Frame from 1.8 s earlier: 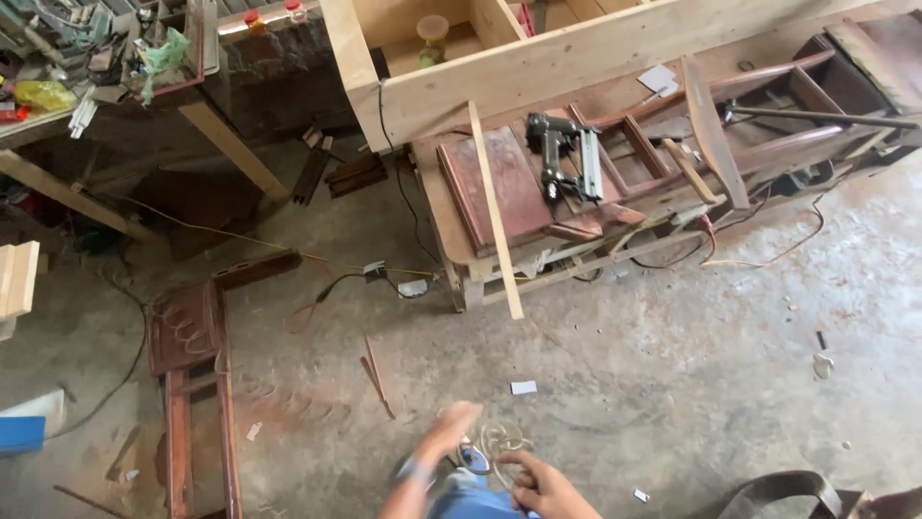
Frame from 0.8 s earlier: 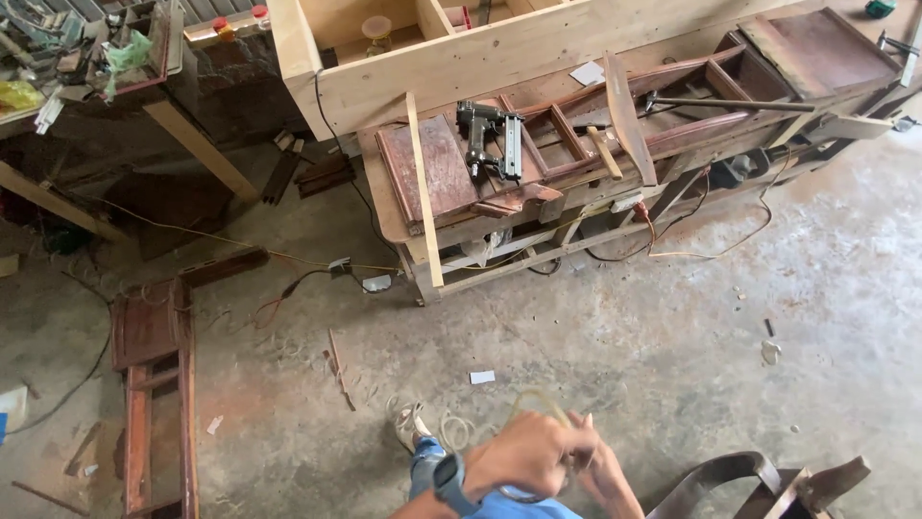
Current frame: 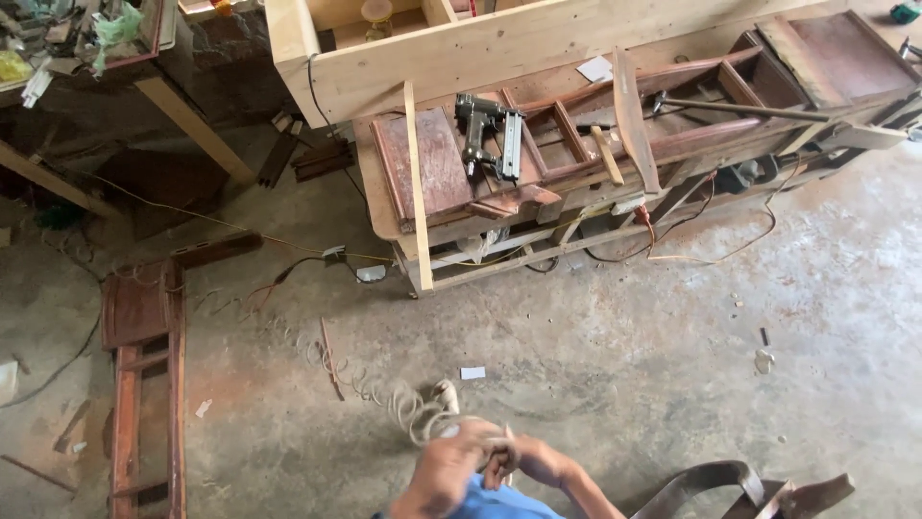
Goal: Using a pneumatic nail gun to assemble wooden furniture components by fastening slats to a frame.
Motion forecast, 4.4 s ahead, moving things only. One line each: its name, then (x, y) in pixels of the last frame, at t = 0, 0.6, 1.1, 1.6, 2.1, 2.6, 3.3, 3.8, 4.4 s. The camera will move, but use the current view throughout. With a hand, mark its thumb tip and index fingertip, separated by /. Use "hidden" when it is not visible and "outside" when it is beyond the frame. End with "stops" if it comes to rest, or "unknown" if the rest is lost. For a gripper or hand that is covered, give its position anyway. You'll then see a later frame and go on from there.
black pneumatic nail gun: (487, 133) (487, 133) (487, 125) (543, 73) (636, 123) (633, 104) (610, 101) (616, 105) (720, 50)
coiled beige air hose: (411, 409) (374, 292) (346, 242) (396, 241) (473, 249) (512, 234) (500, 244) (487, 239) (527, 220)
left hand: (480, 461)/(498, 448) (457, 336)/(462, 347) (405, 260)/(406, 247) (476, 251)/(475, 238) (553, 225)/(559, 222) (571, 222)/(583, 223) (599, 212)/(613, 231) (600, 208)/(599, 218) (677, 197)/(667, 205)
right hand: (500, 432)/(488, 460) (445, 288)/(438, 279) (461, 142)/(498, 112) (531, 97)/(561, 67) (622, 124)/(623, 133) (616, 107)/(621, 125) (597, 112)/(611, 118) (610, 119)/(627, 128) (714, 71)/(725, 88)

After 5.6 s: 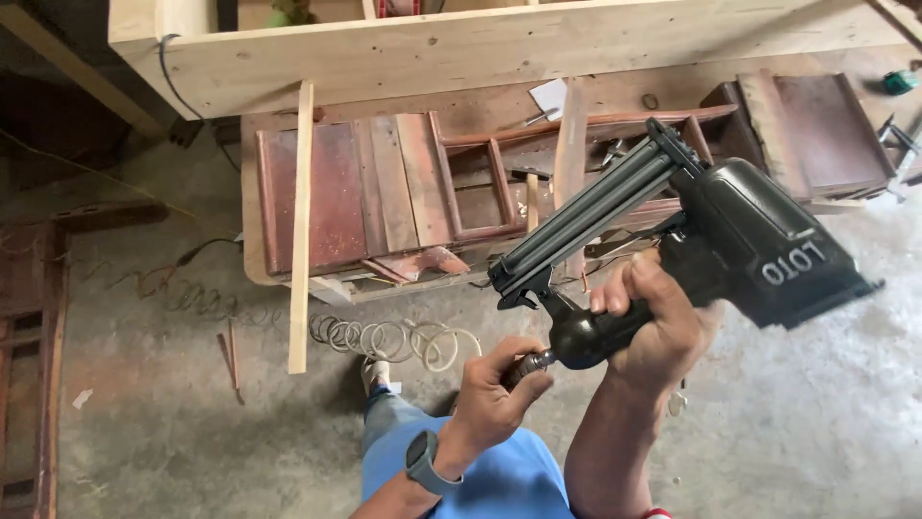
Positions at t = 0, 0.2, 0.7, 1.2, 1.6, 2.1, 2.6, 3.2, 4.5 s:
black pneumatic nail gun: (677, 248) (698, 246) (617, 264) (536, 248) (473, 205) (418, 105) (422, 93) (411, 87) (378, 97)
coiled beige air hose: (382, 340) (406, 335) (386, 362) (408, 382) (391, 293) (374, 222) (479, 208) (476, 221) (465, 206)
left hand: (549, 375)/(545, 355) (548, 376)/(554, 387) (507, 422)/(543, 438) (505, 357)/(527, 350) (385, 220)/(375, 185) (390, 173)/(380, 160) (371, 194)/(381, 168) (390, 178)/(377, 160) (388, 188)/(378, 160)
right hand: (640, 264)/(644, 302) (645, 269)/(637, 284) (558, 315)/(589, 362) (522, 258)/(527, 277) (452, 209)/(471, 236) (401, 113)/(413, 128) (412, 111)/(430, 114) (396, 104)/(408, 108) (380, 110)/(385, 112)

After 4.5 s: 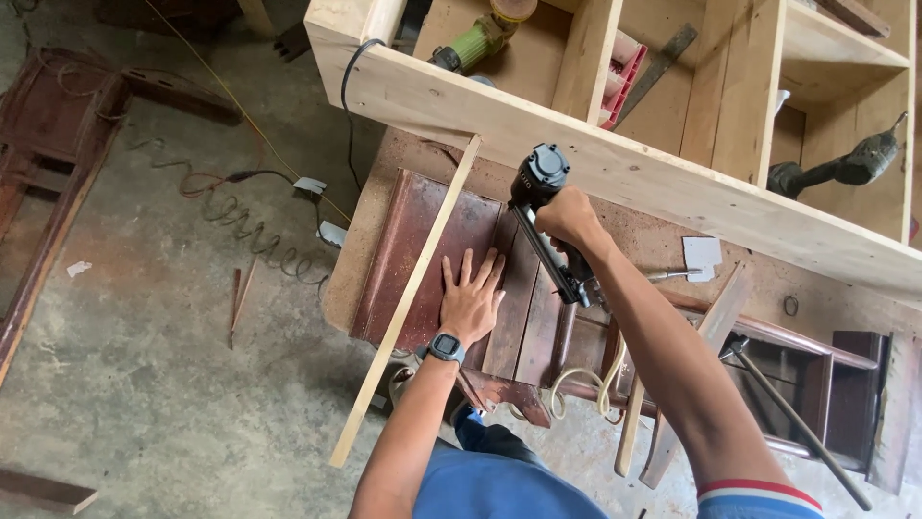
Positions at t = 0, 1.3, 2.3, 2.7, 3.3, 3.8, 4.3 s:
black pneumatic nail gun: (547, 213) (546, 210) (545, 216) (594, 232) (639, 356) (627, 355) (619, 357)
coiled beige air hose: (583, 389) (572, 390) (568, 395) (572, 404) (560, 443) (553, 440) (533, 442)
left hand: (499, 292)/(503, 258) (496, 292)/(502, 260) (471, 340)/(491, 308) (495, 269)/(497, 261) (507, 245)/(510, 210) (507, 244)/(510, 209) (499, 336)/(516, 299)
right hand: (542, 227)/(546, 232) (542, 226)/(542, 230) (544, 232)/(541, 231) (575, 249)/(578, 248) (612, 359)/(615, 377) (603, 371)/(606, 384) (592, 366)/(597, 388)

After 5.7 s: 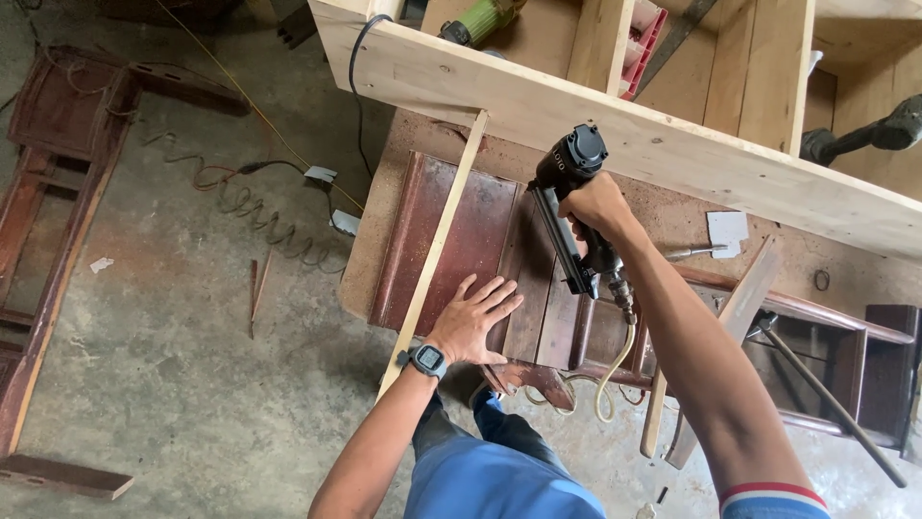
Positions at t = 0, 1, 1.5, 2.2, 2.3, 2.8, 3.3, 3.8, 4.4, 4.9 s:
black pneumatic nail gun: (571, 199) (566, 202) (562, 202) (559, 199) (559, 198) (551, 194) (551, 194) (583, 196) (572, 203) (570, 207)
right hand: (563, 212)/(568, 217) (558, 215)/(562, 220) (555, 213)/(557, 216) (551, 210)/(554, 216) (550, 211)/(554, 216) (548, 211)/(550, 214) (550, 207)/(551, 211) (555, 200)/(554, 200) (557, 217)/(561, 219) (557, 217)/(558, 220)

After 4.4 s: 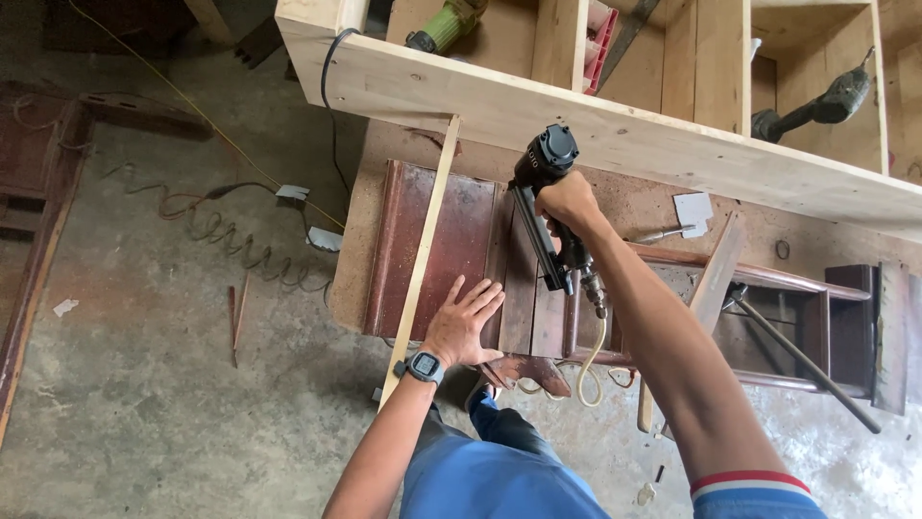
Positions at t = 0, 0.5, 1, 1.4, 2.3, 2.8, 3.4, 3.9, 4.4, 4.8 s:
black pneumatic nail gun: (550, 196) (549, 200) (540, 195) (541, 197) (559, 220) (635, 408) (575, 499) (514, 405) stops
coiled beige air hose: (576, 386) (559, 388) (548, 387) (546, 388) (541, 393) (492, 456) (482, 488) (428, 479) (421, 468) (419, 468)
left hand: (499, 356)/(504, 297) (498, 357)/(504, 297) (500, 356)/(504, 300) (499, 357)/(503, 301) (497, 361)/(502, 301) (492, 316)/(504, 285) (485, 332)/(500, 271) (483, 334)/(500, 273) (468, 306)/(491, 289) (480, 283)/(500, 257)
right hand: (537, 211)/(541, 212) (538, 211)/(539, 213) (529, 212)/(530, 211) (530, 212)/(529, 213) (544, 230)/(546, 230) (607, 401)/(610, 428) (547, 495)/(554, 517) (497, 410)/(500, 416) (492, 403)/(494, 406) (492, 409)/(491, 412)

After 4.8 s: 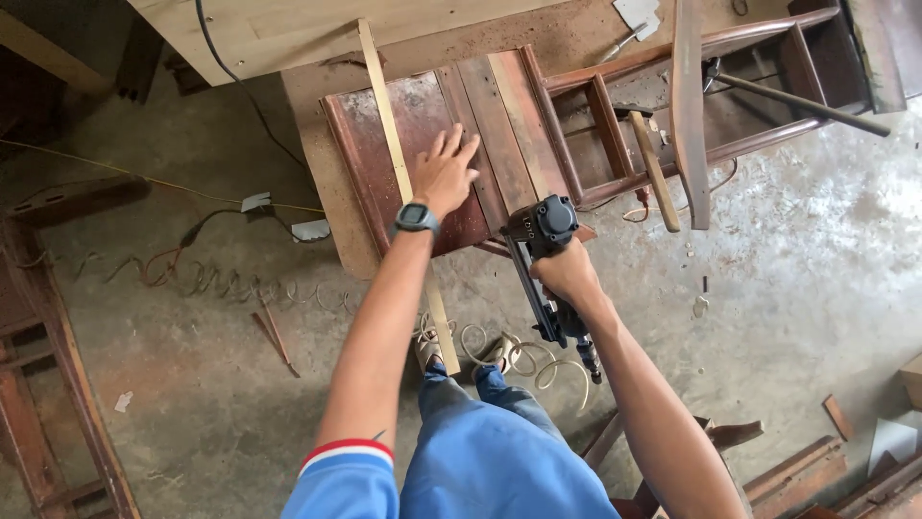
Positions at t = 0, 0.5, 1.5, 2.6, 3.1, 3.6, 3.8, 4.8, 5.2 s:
black pneumatic nail gun: (546, 259) (544, 260) (526, 269) (523, 261) (536, 260) (547, 259) (545, 258) (667, 265) (780, 147)
coiled beige air hose: (497, 352) (498, 364) (486, 378) (484, 355) (484, 352) (486, 363) (488, 358) (492, 364) (578, 278)
left hand: (469, 175)/(476, 142) (502, 201)/(490, 141) (502, 202)/(490, 143) (490, 181)/(490, 141) (486, 179)/(490, 144) (492, 187)/(489, 142) (493, 187)/(490, 142) (517, 173)/(493, 143) (530, 170)/(484, 127)
right hand: (535, 273)/(536, 276) (530, 273)/(533, 276) (520, 273)/(524, 276) (523, 264)/(525, 266) (531, 267)/(533, 266) (537, 274)/(540, 279) (537, 272)/(540, 279) (645, 263)/(647, 266) (770, 145)/(774, 143)

